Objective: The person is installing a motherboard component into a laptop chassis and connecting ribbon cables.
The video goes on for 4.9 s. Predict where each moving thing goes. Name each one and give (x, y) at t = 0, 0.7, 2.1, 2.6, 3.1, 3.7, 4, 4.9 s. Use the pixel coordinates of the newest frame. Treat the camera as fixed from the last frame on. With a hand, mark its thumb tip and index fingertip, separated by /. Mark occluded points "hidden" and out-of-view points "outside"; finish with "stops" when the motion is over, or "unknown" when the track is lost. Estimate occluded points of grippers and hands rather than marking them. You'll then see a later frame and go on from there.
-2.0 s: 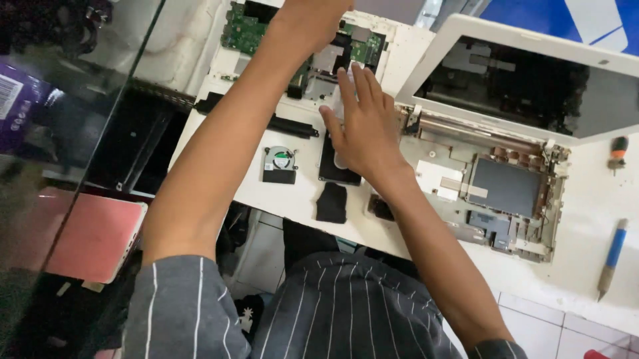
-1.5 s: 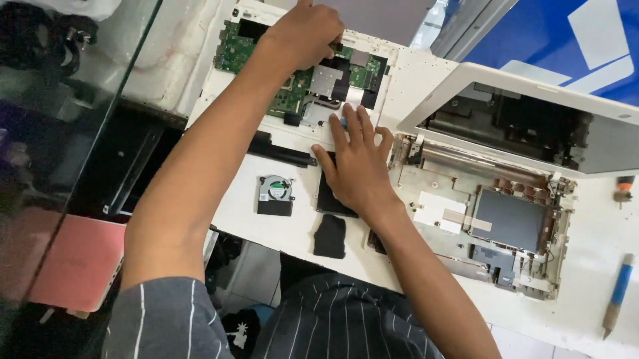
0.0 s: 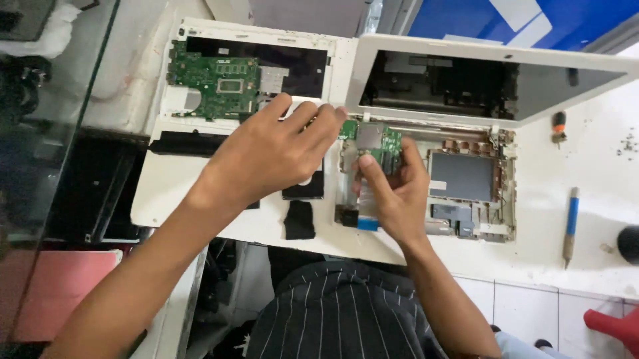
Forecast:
small green I/O circuit board with ribbon cable: (371, 142) (543, 181) (544, 177) (560, 186) (529, 174) (484, 159) (493, 163) (491, 164)
left hand: (325, 119)/(339, 106) (459, 162)/(464, 137) (441, 152)/(453, 148) (457, 168)/(470, 156) (495, 202)/(487, 133) (462, 156)/(480, 151) (474, 158)/(490, 164) (472, 157)/(487, 165)
right hand: (364, 158)/(373, 146) (523, 192)/(565, 170) (525, 188)/(565, 169) (545, 193)/(597, 176) (516, 187)/(569, 170) (303, 245)/(297, 215) (296, 218)/(281, 193) (274, 238)/(266, 239)

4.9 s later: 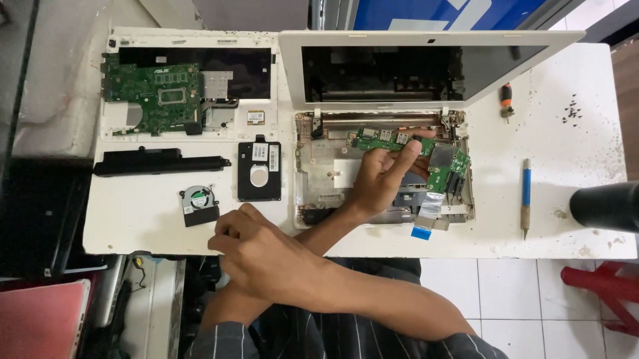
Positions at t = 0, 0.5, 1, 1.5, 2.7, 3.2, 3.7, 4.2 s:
small green I/O circuit board with ribbon cable: (431, 153) (439, 162) (441, 165) (442, 173) (428, 161) stops
small black cleaning pad: hidden (461, 200) (486, 193) (442, 207) (422, 206) (463, 191) (444, 197) (455, 187)
left hand: (417, 147)/(434, 152) (426, 154)/(439, 153) (427, 157)/(440, 151) (433, 168)/(443, 161) (415, 163)/(421, 180) (409, 162)/(419, 165) (411, 166)/(423, 151) (415, 161)/(417, 186)
right hand: (231, 251)/(222, 253) (477, 204)/(461, 193) (510, 194)/(516, 190) (451, 198)/(461, 199) (426, 193)/(437, 194) (471, 192)/(469, 185) (441, 209)/(448, 193) (454, 186)/(454, 180)

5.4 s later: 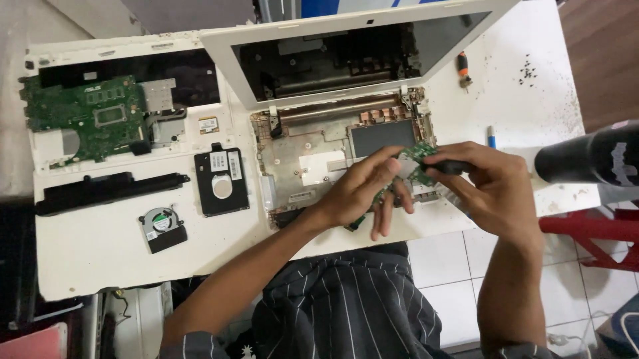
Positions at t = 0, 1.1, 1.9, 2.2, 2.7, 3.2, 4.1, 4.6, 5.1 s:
small green I/O circuit board with ribbon cable: (404, 168) (400, 149) stops
small black cleaning pad: (446, 167) (419, 157) (412, 157) (400, 173) (401, 175) (417, 166) (413, 161) (412, 158) (401, 174)
left hand: (392, 165)/(413, 150) (385, 156)/(405, 138) (380, 154)/(399, 136) (379, 155)/(397, 137) (378, 155)/(396, 135) (375, 154)/(395, 134) (377, 155)/(397, 135) (379, 157)/(397, 138) (374, 154)/(392, 133)
right hand: (431, 178)/(429, 156) (418, 159)/(436, 154) (410, 163)/(409, 153) (405, 166)/(405, 159) (410, 166)/(412, 159) (420, 161)/(421, 157) (414, 163)/(416, 157) (410, 162)/(408, 156) (409, 169)/(409, 163)

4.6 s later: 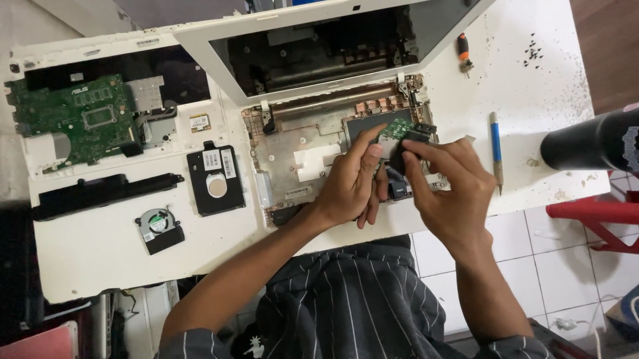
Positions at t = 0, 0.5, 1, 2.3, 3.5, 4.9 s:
small black cleaning pad: (407, 150) (397, 167) (401, 172) (406, 152) (406, 160) (412, 150)
right hand: (406, 154)/(404, 148) (405, 161)/(405, 155) (415, 159)/(413, 155) (410, 153)/(405, 149) (409, 161)/(411, 153) (419, 152)/(411, 149)

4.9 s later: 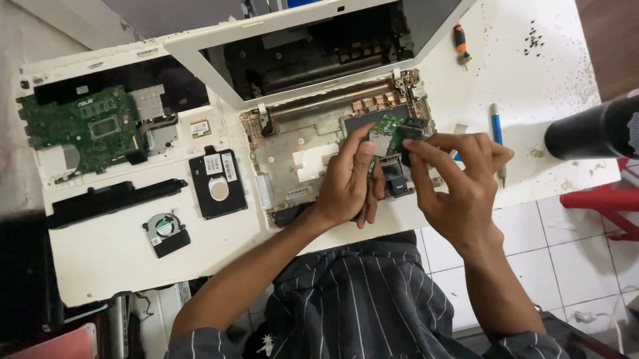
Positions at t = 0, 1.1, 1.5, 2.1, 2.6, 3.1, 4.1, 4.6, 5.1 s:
small green I/O circuit board with ribbon cable: (384, 139) (390, 144) (385, 141) (387, 147) (390, 142) (386, 146) (367, 188) (358, 201) (365, 192)
small black cleaning pad: (408, 148) (417, 139) (417, 134) (402, 142) (395, 147) (381, 145) (373, 173) (353, 188) (376, 174)
left hand: (372, 149)/(381, 122) (377, 156)/(389, 128) (365, 150)/(384, 126) (372, 156)/(389, 132) (374, 156)/(392, 134) (372, 156)/(392, 135) (353, 199)/(368, 173) (343, 203)/(361, 179) (345, 203)/(360, 175)
right hand: (416, 149)/(407, 147) (442, 132)/(416, 126) (439, 127)/(422, 126) (419, 132)/(400, 134) (414, 137)/(397, 141) (398, 137)/(380, 136) (388, 164)/(372, 172) (367, 179)/(354, 186) (384, 170)/(372, 177)

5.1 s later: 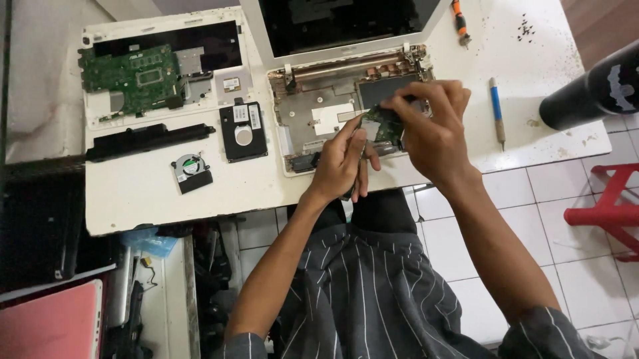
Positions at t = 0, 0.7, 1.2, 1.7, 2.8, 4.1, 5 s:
small green I/O circuit board with ribbon cable: (379, 128) (376, 126) (379, 115) (384, 82) (377, 87) stops
small black cleaning pad: (390, 110) (381, 124) (389, 95) (397, 73) (389, 73) (391, 95) (400, 72)
left hand: (362, 134)/(376, 114) (365, 134)/(379, 114) (362, 119)/(378, 101) (367, 82)/(386, 71) (359, 90)/(377, 82) (359, 89)/(367, 77) (356, 86)/(363, 76)
right hand: (398, 106)/(387, 112) (398, 114)/(385, 121) (401, 84)/(388, 93) (409, 66)/(395, 73) (395, 71)/(387, 74) (395, 90)/(389, 84) (399, 81)/(392, 75)

